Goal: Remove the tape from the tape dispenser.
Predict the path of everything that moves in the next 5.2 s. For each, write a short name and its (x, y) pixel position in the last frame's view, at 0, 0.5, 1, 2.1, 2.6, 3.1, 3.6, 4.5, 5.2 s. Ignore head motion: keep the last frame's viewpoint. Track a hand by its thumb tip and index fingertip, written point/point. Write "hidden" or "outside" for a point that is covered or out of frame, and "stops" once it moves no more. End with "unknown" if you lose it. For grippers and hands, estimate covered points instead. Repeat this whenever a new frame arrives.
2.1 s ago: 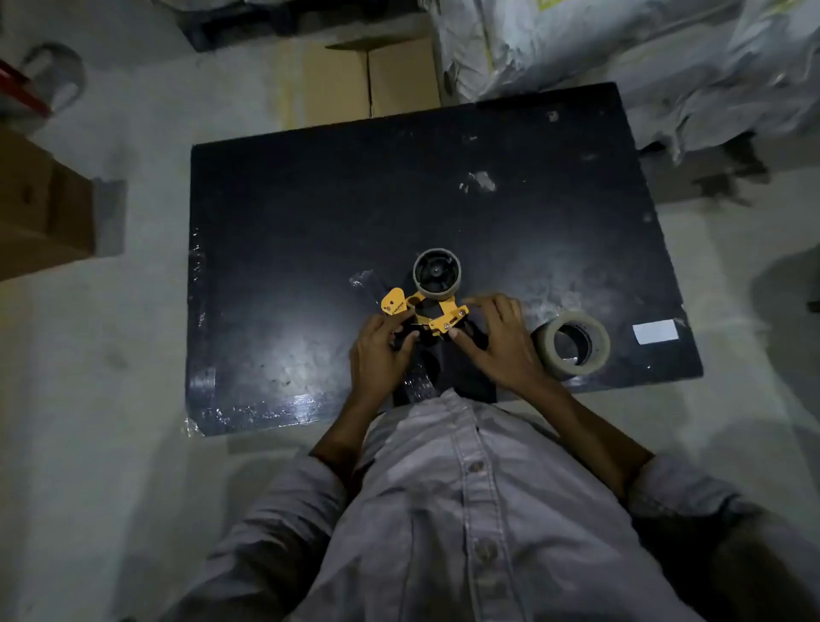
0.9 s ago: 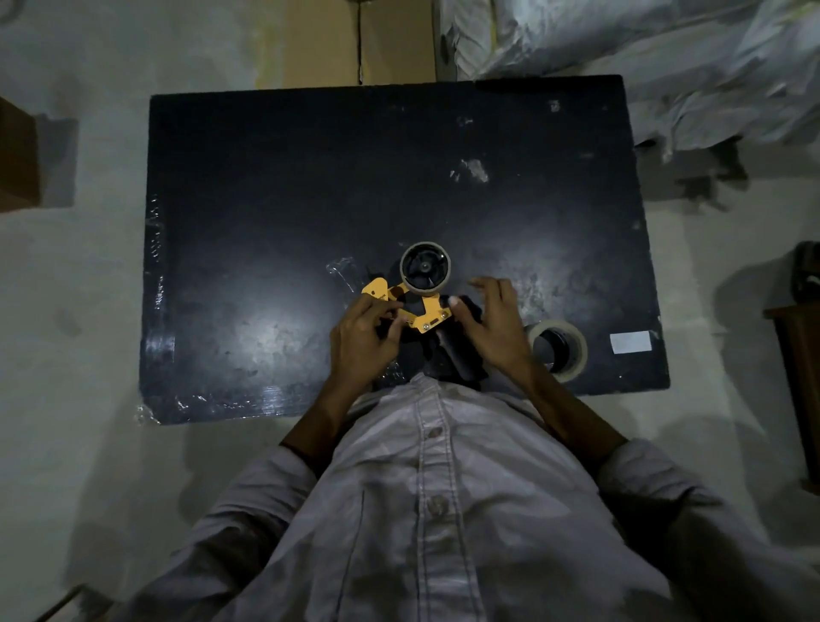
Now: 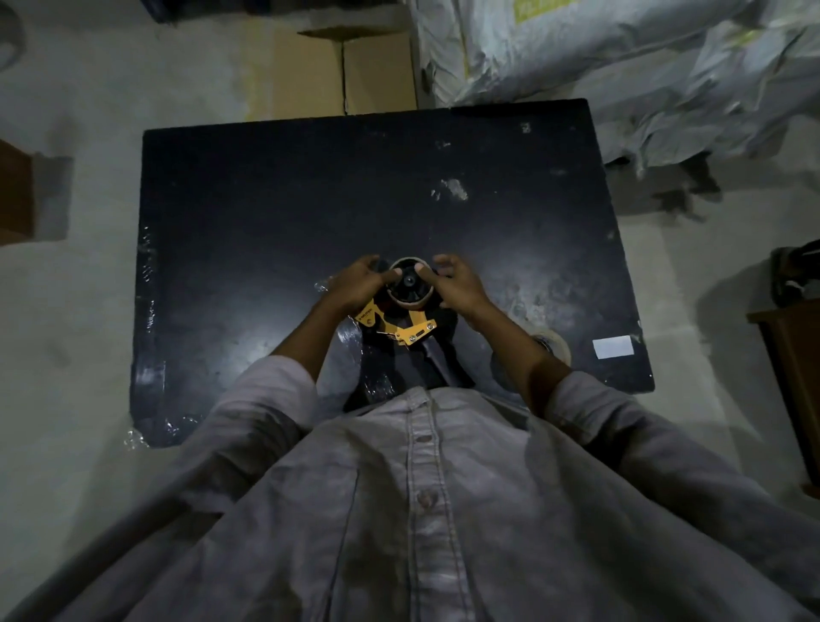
yellow and black tape dispenser: (404, 321) (404, 323) (403, 328) (404, 332) (408, 334) stops
empty tape core: (410, 282) (412, 283) (410, 287) (407, 294) (406, 295) (409, 299) stops
left hand: (402, 265)/(386, 259) (402, 282)/(387, 287) (399, 294)/(390, 287) (400, 290)/(391, 288) (408, 288)/(387, 296) (408, 298)/(401, 284) (404, 293)/(393, 283) (404, 303)/(390, 316) (407, 306)/(388, 314)
right hand: (416, 261)/(434, 258) (417, 280)/(425, 270) (415, 287)/(426, 278) (410, 289)/(423, 282) (413, 292)/(426, 279) (416, 290)/(427, 283) (413, 286)/(424, 283) (416, 301)/(428, 303) (417, 299)/(432, 302)

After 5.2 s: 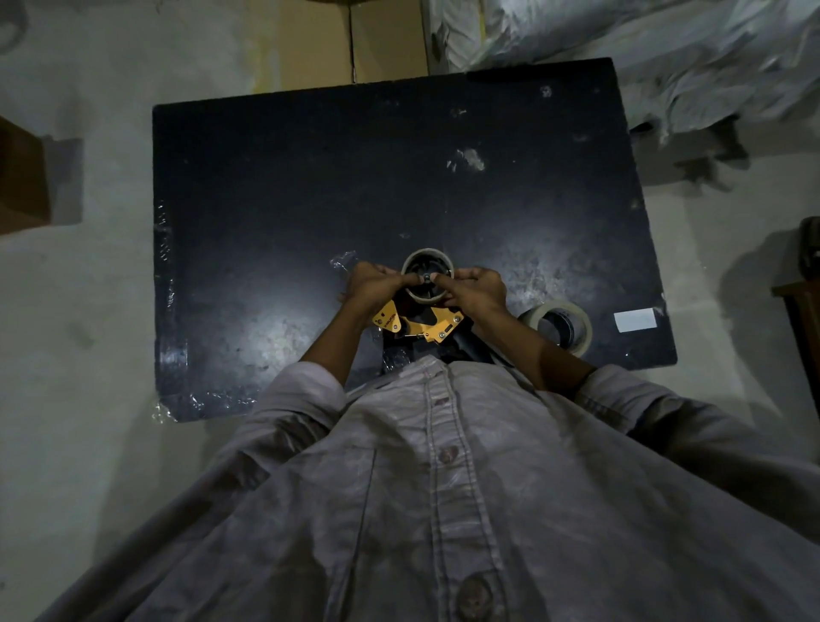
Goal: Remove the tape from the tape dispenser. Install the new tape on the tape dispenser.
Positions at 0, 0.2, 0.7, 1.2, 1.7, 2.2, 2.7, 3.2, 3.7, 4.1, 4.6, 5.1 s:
empty tape core: (427, 276) (428, 274) (427, 270) (430, 255) (501, 238) (524, 258) (520, 250) stops
full roll of clear tape: (557, 331) (557, 331) (557, 331) (557, 331) (557, 331) (557, 331) (555, 337) (513, 287) (435, 256) (430, 268) stops
left hand: (424, 281)/(404, 289) (424, 272)/(401, 285) (422, 274)/(405, 285) (414, 248)/(407, 251) (475, 216)/(479, 212) (488, 268)/(505, 224) (454, 290)/(458, 268) (453, 264)/(453, 256) (403, 245)/(402, 241) (400, 258)/(401, 255) (407, 261)/(400, 235) (403, 275)/(399, 247)
right hand: (433, 274)/(448, 277) (433, 274)/(450, 276) (435, 266)/(451, 264) (442, 240)/(447, 258) (517, 245)/(521, 240) (548, 265)/(552, 255) (526, 370)/(541, 297) (484, 311)/(504, 239) (423, 288)/(424, 209) (416, 302)/(418, 225) (439, 275)/(456, 226) (436, 289)/(448, 235)

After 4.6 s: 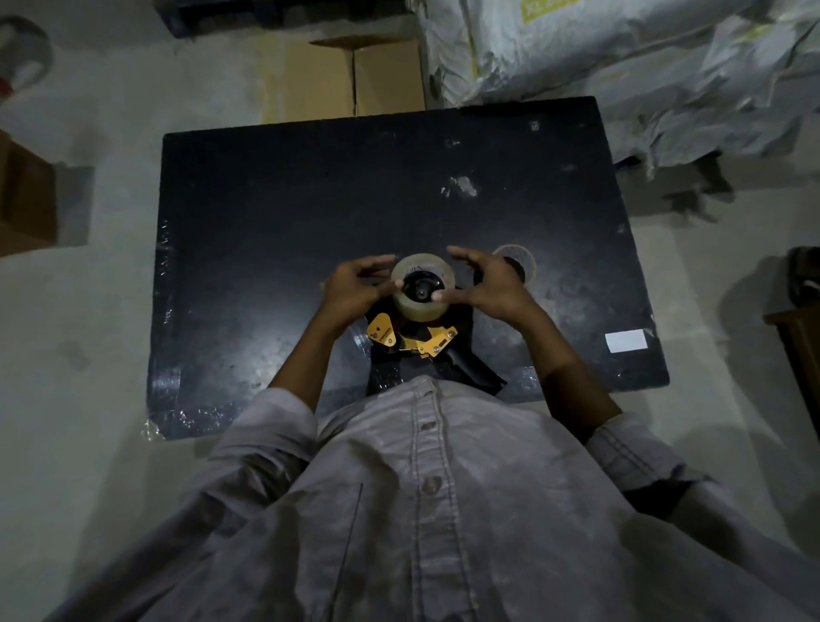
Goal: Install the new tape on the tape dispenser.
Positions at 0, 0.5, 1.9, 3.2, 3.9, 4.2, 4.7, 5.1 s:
left hand: (401, 280)/(394, 256) (397, 294)/(394, 267) (402, 292)/(399, 268) (398, 299)/(391, 279) (394, 304)/(397, 281) (399, 294)/(393, 267) (386, 289)/(389, 273) (399, 304)/(392, 293)
right hand: (431, 293)/(449, 247) (428, 307)/(441, 256) (433, 312)/(450, 264) (429, 320)/(442, 269) (433, 312)/(441, 282) (431, 317)/(434, 282) (440, 318)/(430, 284) (445, 315)/(430, 282)

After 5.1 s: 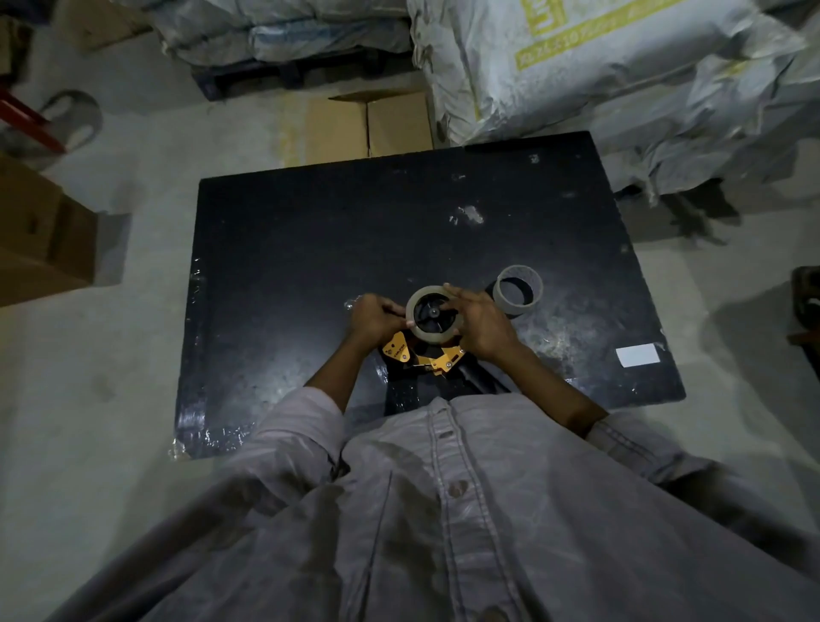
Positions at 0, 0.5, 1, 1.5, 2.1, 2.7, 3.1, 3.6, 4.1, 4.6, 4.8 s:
left hand: (412, 325)/(406, 314) (411, 329)/(401, 314) (414, 318)/(417, 289) (418, 312)/(421, 292) (420, 301)/(423, 286) (422, 299)/(426, 284) (418, 301)/(421, 288) (419, 300)/(423, 288) (443, 350)/(446, 287) stops
right hand: (457, 333)/(442, 303) (462, 318)/(459, 284) (455, 324)/(460, 298) (450, 314)/(447, 285) (459, 308)/(463, 305) (452, 314)/(459, 304) (465, 322)/(463, 311) (470, 309)/(465, 304) (460, 325)/(462, 313) (462, 325)/(461, 318) (461, 331)/(462, 325)

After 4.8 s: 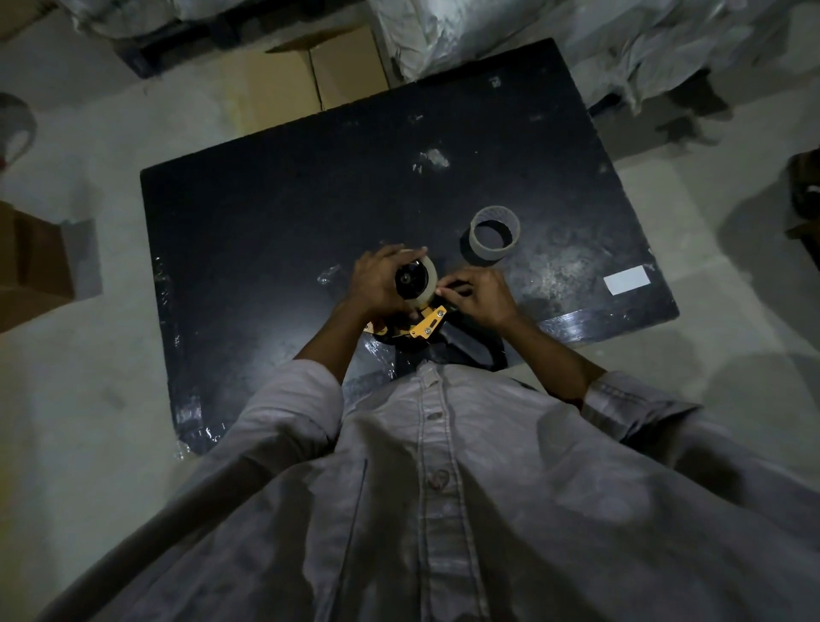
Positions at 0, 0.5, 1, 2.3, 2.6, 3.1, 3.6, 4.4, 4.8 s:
left hand: (419, 309)/(423, 243) (418, 311)/(423, 243) (410, 316)/(427, 245) (433, 301)/(403, 239) (435, 299)/(403, 241) (392, 308)/(387, 296) (398, 331)/(392, 331) (370, 281)/(356, 276) (395, 276)/(386, 273)
right hand: (442, 287)/(442, 279) (438, 293)/(444, 277) (438, 292)/(440, 289) (446, 270)/(447, 269) (457, 282)/(459, 279) (468, 289)/(453, 275) (452, 342)/(477, 343) (459, 287)/(480, 279) (434, 259)/(436, 248)

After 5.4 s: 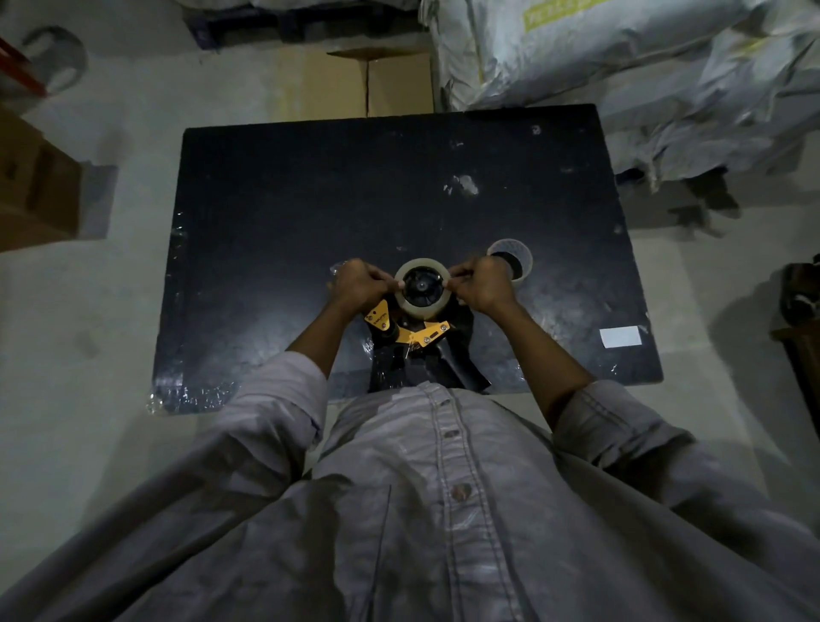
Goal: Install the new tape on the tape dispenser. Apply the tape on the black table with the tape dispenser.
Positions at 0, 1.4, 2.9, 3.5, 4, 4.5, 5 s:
left hand: (404, 285)/(394, 286) (408, 319)/(402, 324) (376, 356)/(380, 346) (375, 361)/(379, 358) (379, 366)/(384, 360) (358, 337)/(359, 346) (381, 354)/(390, 365)
right hand: (448, 281)/(451, 274) (440, 333)/(450, 342) (445, 334)/(465, 306) (427, 345)/(440, 299) (421, 339)/(446, 300) (446, 302)/(453, 307) (452, 290)/(450, 319)

